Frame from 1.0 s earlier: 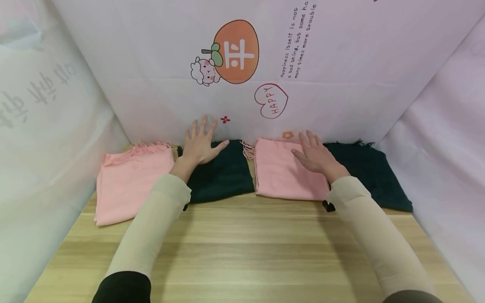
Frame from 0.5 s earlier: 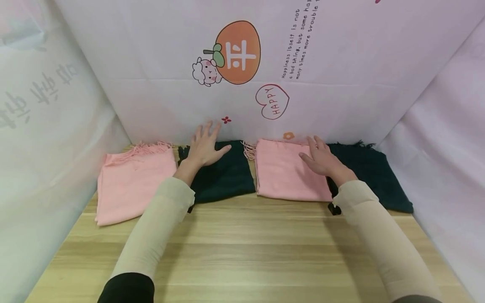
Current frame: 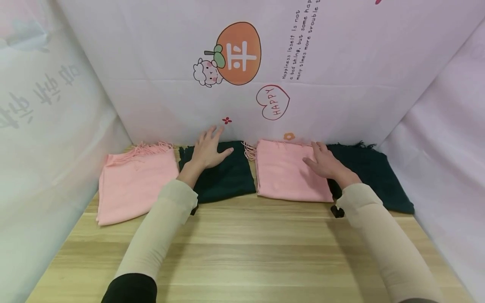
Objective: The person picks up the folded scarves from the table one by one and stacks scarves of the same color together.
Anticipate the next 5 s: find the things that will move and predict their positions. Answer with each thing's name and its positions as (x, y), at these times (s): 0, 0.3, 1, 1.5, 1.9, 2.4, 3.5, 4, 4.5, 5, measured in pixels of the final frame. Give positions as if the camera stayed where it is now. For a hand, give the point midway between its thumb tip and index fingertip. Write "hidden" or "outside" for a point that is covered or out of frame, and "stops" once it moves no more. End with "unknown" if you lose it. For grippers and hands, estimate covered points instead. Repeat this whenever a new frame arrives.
left hand: (233, 137) (234, 138) (240, 140) (247, 141) (253, 144) (259, 148) (268, 157) (272, 159) stops
right hand: (313, 150) (314, 151) (317, 152) (317, 153) (319, 155) (320, 156) (320, 158) stops

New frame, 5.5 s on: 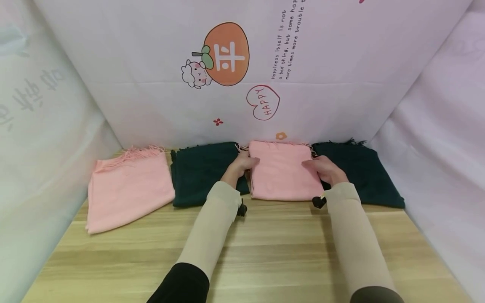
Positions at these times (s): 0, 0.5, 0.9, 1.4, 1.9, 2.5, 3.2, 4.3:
folded pink scarf: (283, 171) (283, 172) (283, 172) (283, 173) (286, 170) (287, 168) (287, 171) (289, 183)
left hand: (263, 157) (262, 157) (262, 156) (263, 157) (264, 154) (267, 145) (268, 147) (268, 157)
right hand: (308, 164) (310, 160) (311, 161) (307, 163) (310, 157) (309, 151) (309, 151) (311, 162)

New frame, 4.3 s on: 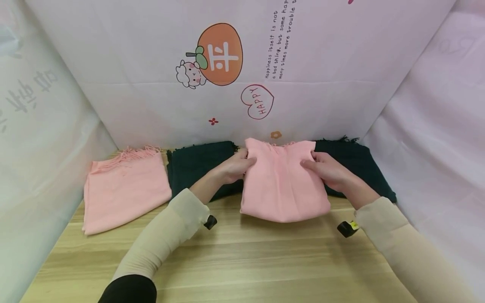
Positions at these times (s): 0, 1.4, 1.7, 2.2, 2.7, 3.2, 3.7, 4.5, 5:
folded pink scarf: (283, 180) (292, 206) (295, 214) (295, 224) (293, 229) stops
left hand: (263, 155) (267, 184) (268, 193) (266, 207) (263, 214) (258, 217) (257, 218) (252, 211) (245, 199)
right hand: (305, 159) (317, 188) (319, 194) (318, 200) (318, 204) (321, 208) (322, 211) (327, 211) (320, 201)

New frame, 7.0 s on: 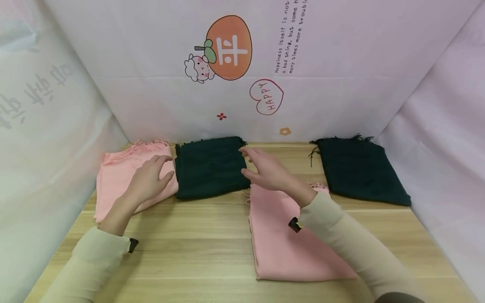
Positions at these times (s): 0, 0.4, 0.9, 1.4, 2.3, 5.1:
left hand: (177, 165) (159, 164) (129, 166) (116, 174) (123, 177) unknown
right hand: (244, 161) (230, 161) (211, 166) (189, 169) (170, 169) (172, 170)

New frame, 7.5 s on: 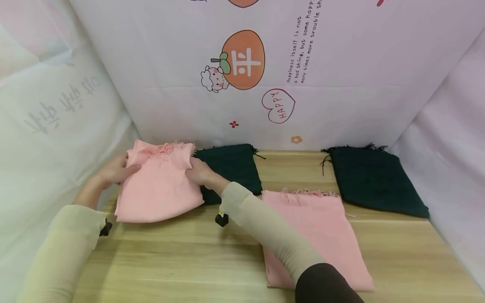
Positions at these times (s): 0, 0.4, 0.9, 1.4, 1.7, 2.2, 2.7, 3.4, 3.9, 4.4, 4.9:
folded pink scarf: (160, 182) (164, 181) (168, 182) (172, 183) (177, 184) (184, 185) (191, 185) (201, 187) (210, 189) (216, 189) (223, 192)
left hand: (143, 159) (144, 158) (149, 157) (153, 158) (157, 159) (164, 158) (170, 161) (178, 161) (187, 163) (192, 163) (199, 165)
right hand: (191, 165) (193, 165) (197, 165) (202, 168) (207, 169) (214, 170) (220, 171) (232, 173) (241, 175) (247, 175) (254, 176)

